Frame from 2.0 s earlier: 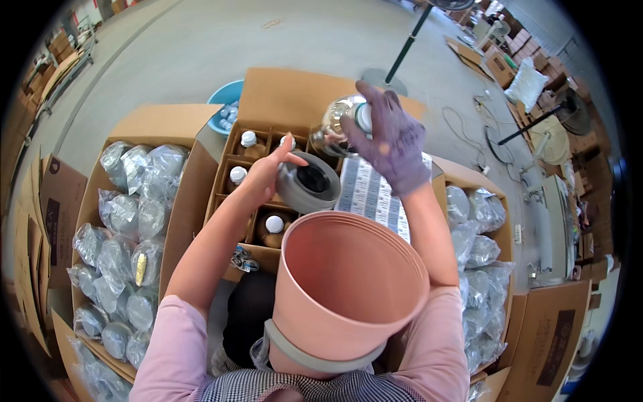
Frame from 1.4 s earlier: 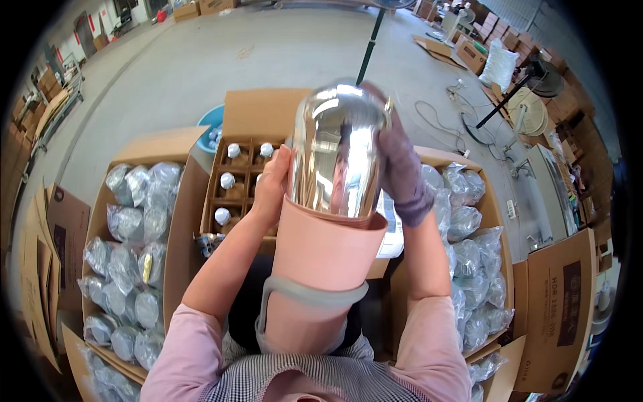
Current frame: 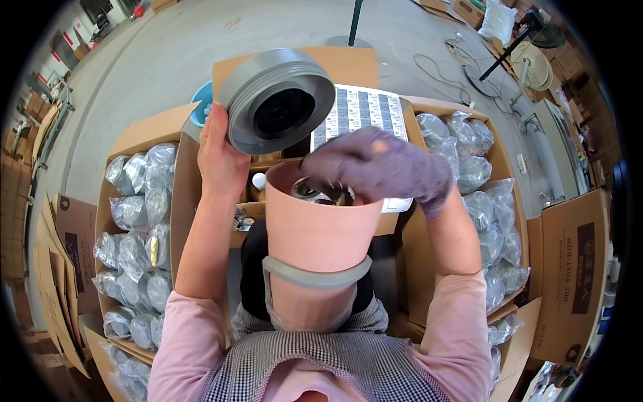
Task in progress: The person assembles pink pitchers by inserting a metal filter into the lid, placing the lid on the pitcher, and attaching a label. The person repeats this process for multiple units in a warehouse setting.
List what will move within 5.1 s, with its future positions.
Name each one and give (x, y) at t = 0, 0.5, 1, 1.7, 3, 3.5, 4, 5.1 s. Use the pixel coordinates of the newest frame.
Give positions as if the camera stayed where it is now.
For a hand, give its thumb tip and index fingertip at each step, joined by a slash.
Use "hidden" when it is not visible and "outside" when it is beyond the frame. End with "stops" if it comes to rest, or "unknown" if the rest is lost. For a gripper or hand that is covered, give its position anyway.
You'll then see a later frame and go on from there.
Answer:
pink pitcher body with gray handle: (320, 246) (320, 246) (328, 249) (372, 226) (388, 199) (391, 195) (377, 199) (375, 226)
silver glass liner with white cap: (320, 191) (321, 186) hidden hidden (384, 203) (389, 198) (354, 216) (377, 236)
round gray screw-on base: (278, 102) (260, 106) (229, 167) (222, 173) stops
clear plastic bag: (309, 312) (309, 312) (314, 314) (313, 279) (313, 313) (313, 309) (306, 301) (266, 312)
left hand: (205, 107)/(235, 89) (242, 120)/(241, 107) (267, 188)/(260, 168) (284, 328)/(278, 319) (334, 360)/(320, 342) (309, 341)/(296, 328) (305, 333)/(304, 328) (337, 300)/(313, 277)
right hand: (332, 173)/(312, 156) (375, 132)/(369, 134) (335, 188)/(346, 165) (444, 169)/(429, 165) (423, 165)/(398, 164) (421, 161)/(397, 164) (424, 158)/(400, 158) (412, 170)/(393, 165)

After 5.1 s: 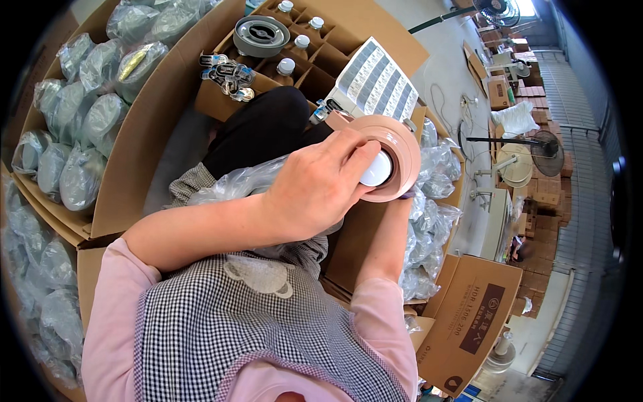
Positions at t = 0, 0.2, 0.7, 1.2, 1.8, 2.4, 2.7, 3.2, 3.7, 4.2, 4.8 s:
pink pitcher body with gray handle: (382, 158) (384, 153) (391, 163) (398, 159) (400, 157) (399, 155) (399, 150) (392, 159) (390, 157) (389, 152) (389, 159)
silver glass liner with white cap: (375, 168) (376, 162) (390, 181) (399, 175) (402, 171) (403, 170) (401, 162) (384, 170) (385, 163) (385, 156) (388, 167)
left hand: (363, 187)/(373, 147) (365, 184)/(368, 144) (374, 212)/(378, 143) (380, 203)/(406, 175) (384, 204)/(409, 176) (379, 202)/(407, 174) (379, 195)/(408, 166) (389, 173)/(398, 130) (391, 167)/(395, 130) (390, 158)/(390, 126) (382, 181)/(385, 131)

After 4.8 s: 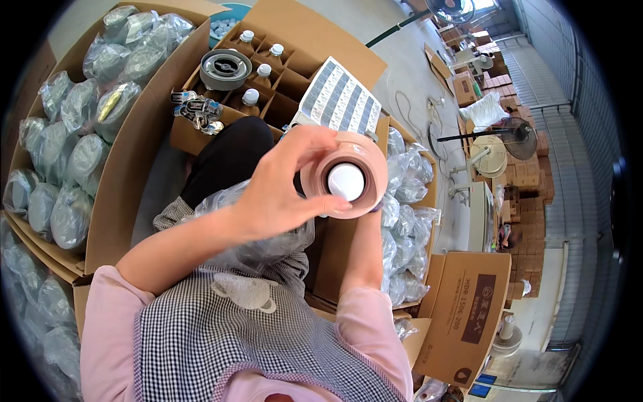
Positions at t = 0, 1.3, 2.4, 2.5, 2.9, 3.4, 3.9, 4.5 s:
pink pitcher body with gray handle: (346, 174) hidden (340, 163) (344, 160) (373, 146) (354, 166) (342, 170) (325, 201)
clear plastic bag: (256, 231) (256, 231) (248, 241) (244, 237) (242, 236) (233, 235) (243, 253) (227, 256)
left hand: (342, 195)/(339, 150) (304, 202)/(310, 161) (240, 246)/(226, 226) (243, 240)/(239, 197) (259, 200)/(258, 170) (232, 235)/(248, 223) (242, 240)/(243, 209) (242, 181)/(244, 176)

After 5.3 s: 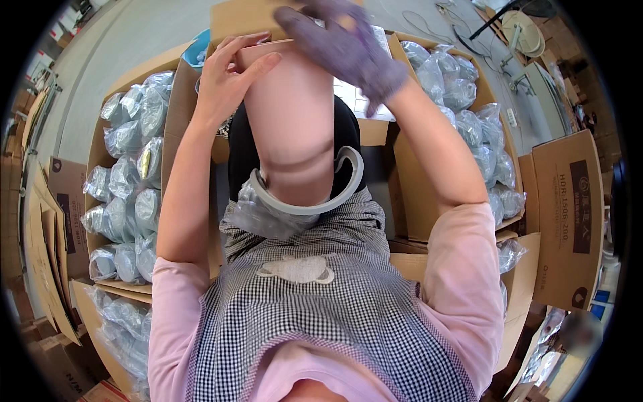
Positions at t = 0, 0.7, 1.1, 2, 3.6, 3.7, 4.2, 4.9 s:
pink pitcher body with gray handle: (291, 123) (291, 114) (270, 114) (317, 114) (293, 62) (293, 62) (303, 64) (312, 86)
round gray screw-on base: (219, 82) (219, 82) (219, 82) (219, 82) (214, 37) (237, 0) (291, 21) (318, 34)
clear plastic bag: (269, 216) (281, 207) (289, 208) (265, 213) (291, 171) stops
left hand: (266, 47)/(261, 40) (241, 26)/(253, 39) (195, 31)/(227, 38) (335, 33)/(299, 54) (197, 55)/(199, 52) (190, 20)/(209, 6) (266, 26)/(273, 17) (305, 28)/(295, 28)
right hand: (313, 25)/outside (345, 167)/(346, 164) (349, 204)/(346, 191) (311, 210)/(295, 183) (375, 7)/outside outside outside (343, 14)/(304, 19)

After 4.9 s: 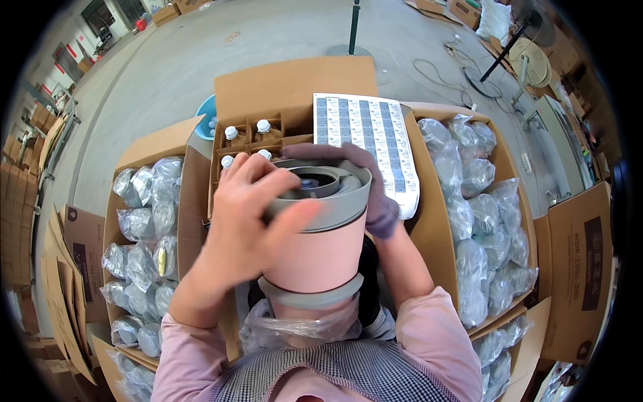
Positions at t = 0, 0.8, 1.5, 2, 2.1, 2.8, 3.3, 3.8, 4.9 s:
pink pitcher body with gray handle: (313, 259) (304, 266) (298, 263) (299, 267) (309, 268) (308, 272) (299, 267) (296, 274) (293, 275)
round gray screw-on base: (316, 191) (303, 191) (297, 186) (295, 194) (308, 196) (311, 199) (291, 190) (285, 199) (259, 200)
left hand: (298, 209)/(290, 186) (281, 209)/(279, 183) (239, 185)/(283, 165) (253, 200)/(281, 188) (272, 202)/(289, 189) (286, 206)/(296, 193) (259, 201)/(282, 181) (233, 188)/(276, 183) (215, 192)/(250, 200)
right hand: (347, 146)/(301, 154) (336, 151)/(306, 153) (340, 135)/(300, 142) (339, 159)/(303, 157) (347, 165)/(308, 158) (320, 177)/(293, 167) (320, 172)/(294, 167) (331, 193)/(293, 168) (293, 227)/(277, 210)

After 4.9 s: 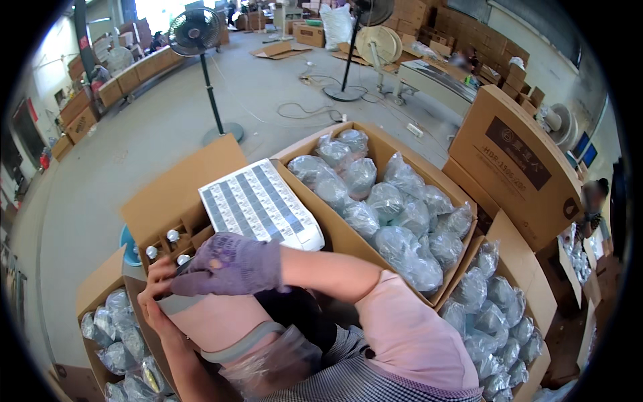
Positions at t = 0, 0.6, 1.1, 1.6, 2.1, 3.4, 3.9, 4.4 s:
pink pitcher body with gray handle: (231, 332) (283, 376) (276, 317) (259, 317) (250, 332) (241, 321) (219, 343) (243, 343)
round gray screw-on base: (183, 289) (241, 350) (256, 246) (228, 253) (211, 273) (199, 265) (148, 293) (184, 301)
clear plastic bag: (271, 364) (271, 364) (271, 364) (271, 364) (269, 370) (273, 372) (281, 380) (291, 389)
left hand: (148, 293)/(175, 291) (218, 296)/(242, 307) (258, 338)/(235, 324) (272, 364)/(247, 341) (231, 348)/(229, 346) (186, 314)/(197, 308) (170, 323)/(168, 302) (192, 324)/(188, 309)
right hand: (205, 296)/(193, 290) (242, 355)/(228, 321) (260, 245)/(252, 247) (240, 252)/(229, 246) (220, 283)/(214, 258) (296, 332)/(264, 308) (295, 335)/(281, 326) (280, 333)/(279, 323)

